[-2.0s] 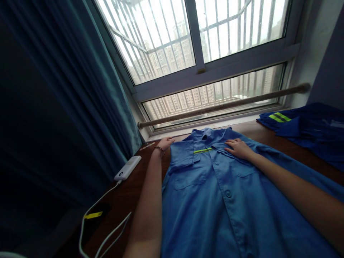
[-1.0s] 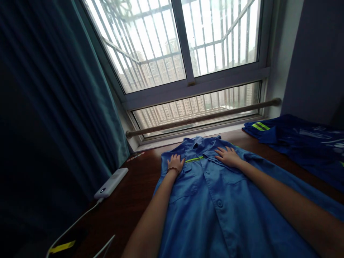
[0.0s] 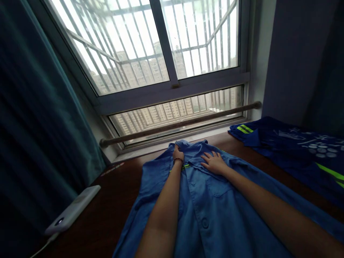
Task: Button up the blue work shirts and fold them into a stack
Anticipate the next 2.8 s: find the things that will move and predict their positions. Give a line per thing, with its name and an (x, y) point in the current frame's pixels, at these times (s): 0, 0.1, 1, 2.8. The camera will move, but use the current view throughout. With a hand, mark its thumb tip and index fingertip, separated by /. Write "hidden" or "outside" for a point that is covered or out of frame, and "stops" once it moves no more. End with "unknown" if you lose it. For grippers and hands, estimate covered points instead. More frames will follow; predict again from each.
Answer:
blue work shirt with neon stripes: (203, 202) (203, 204) (203, 203) (198, 197)
left hand: (180, 154)/(177, 143) (181, 153)/(172, 142) (184, 149)/(181, 146) (145, 137)/(143, 135)
right hand: (201, 164)/(201, 156) (201, 164)/(201, 156) (201, 164)/(201, 156) (206, 112)/(210, 111)

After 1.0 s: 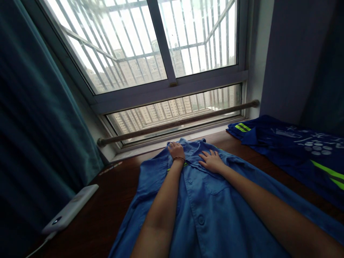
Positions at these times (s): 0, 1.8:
blue work shirt with neon stripes: (200, 201) (194, 194)
left hand: (182, 147)/(179, 144) (143, 136)/(141, 134)
right hand: (199, 162)/(199, 155) (204, 110)/(208, 110)

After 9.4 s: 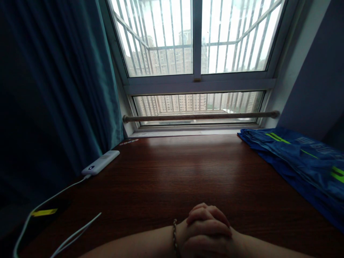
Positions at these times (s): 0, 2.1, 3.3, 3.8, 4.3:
right hand: (193, 213)/(215, 227) (195, 212)/(222, 228) (195, 216)/(222, 226) (200, 219)/(226, 225) (192, 214)/(223, 225)

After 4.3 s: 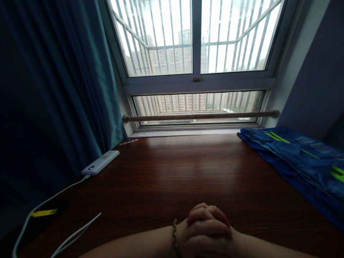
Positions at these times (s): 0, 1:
left hand: (201, 206)/(201, 206) (205, 205)/(209, 206)

